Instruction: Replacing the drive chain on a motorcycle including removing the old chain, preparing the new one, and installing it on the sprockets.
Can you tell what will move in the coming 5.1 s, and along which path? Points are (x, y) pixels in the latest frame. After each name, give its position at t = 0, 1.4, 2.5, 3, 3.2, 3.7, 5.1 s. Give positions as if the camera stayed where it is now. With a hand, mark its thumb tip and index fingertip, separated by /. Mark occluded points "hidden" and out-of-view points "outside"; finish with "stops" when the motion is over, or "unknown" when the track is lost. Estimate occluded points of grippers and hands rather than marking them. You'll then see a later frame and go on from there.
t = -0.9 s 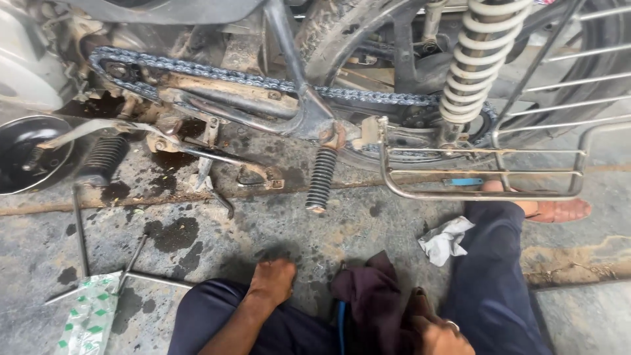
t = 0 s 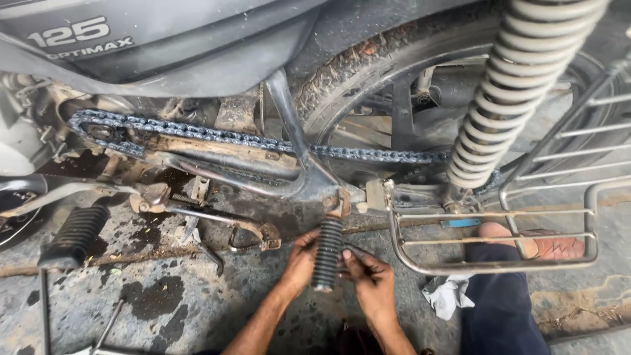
left hand: (330, 242)/(333, 241) (319, 210)/(316, 208) (315, 210)/(313, 201) (323, 212)/(321, 206) (321, 210)/(316, 208) (319, 210)/(316, 203) (320, 208)/(313, 199)
right hand: (347, 259)/(341, 249) (341, 211)/(338, 209) (349, 226)/(343, 227) (351, 237)/(354, 233) (356, 314)/(360, 306) (327, 334)/(324, 324) (338, 239)/(342, 234)

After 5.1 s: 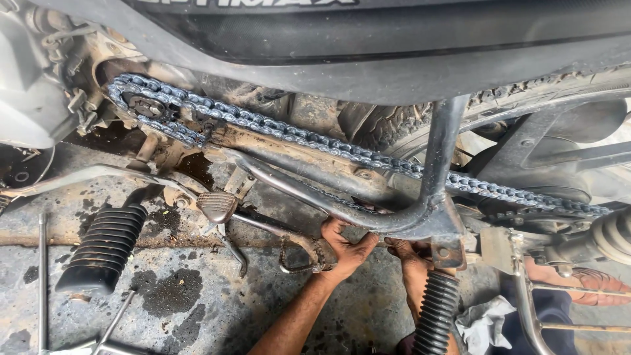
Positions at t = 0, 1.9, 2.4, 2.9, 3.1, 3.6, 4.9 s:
blue-handled pliers: hidden hidden hidden (392, 292) (396, 285) (397, 282) outside
left hand: (376, 233)/(369, 221) (375, 214)/(373, 223) (376, 215)/(376, 219) (379, 218)/(380, 224) (379, 215)/(380, 222) (380, 214)/(380, 221) (364, 233)/(365, 225)

